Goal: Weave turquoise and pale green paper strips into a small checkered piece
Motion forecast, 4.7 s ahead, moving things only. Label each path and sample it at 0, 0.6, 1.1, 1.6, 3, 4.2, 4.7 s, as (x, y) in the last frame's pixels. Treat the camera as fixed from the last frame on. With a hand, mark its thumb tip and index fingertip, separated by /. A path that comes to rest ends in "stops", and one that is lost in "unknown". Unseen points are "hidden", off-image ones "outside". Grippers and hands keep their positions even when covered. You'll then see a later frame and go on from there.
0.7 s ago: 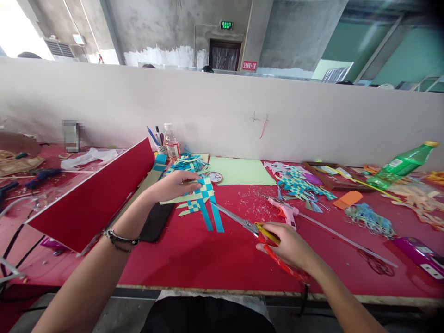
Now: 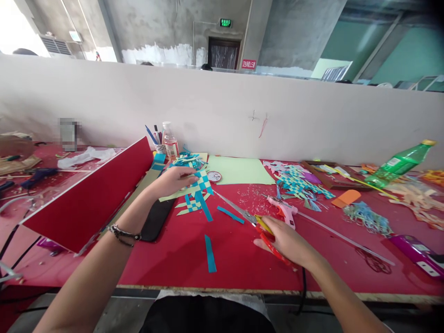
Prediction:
turquoise and pale green woven paper piece: (200, 183) (205, 184) (206, 184) (207, 185) (196, 188) (196, 175) (197, 176)
left hand: (198, 179)/(189, 185) (204, 178)/(194, 184) (204, 178)/(192, 184) (205, 180)/(195, 186) (175, 172)/(221, 180) (192, 182)/(191, 193) (193, 183)/(190, 194)

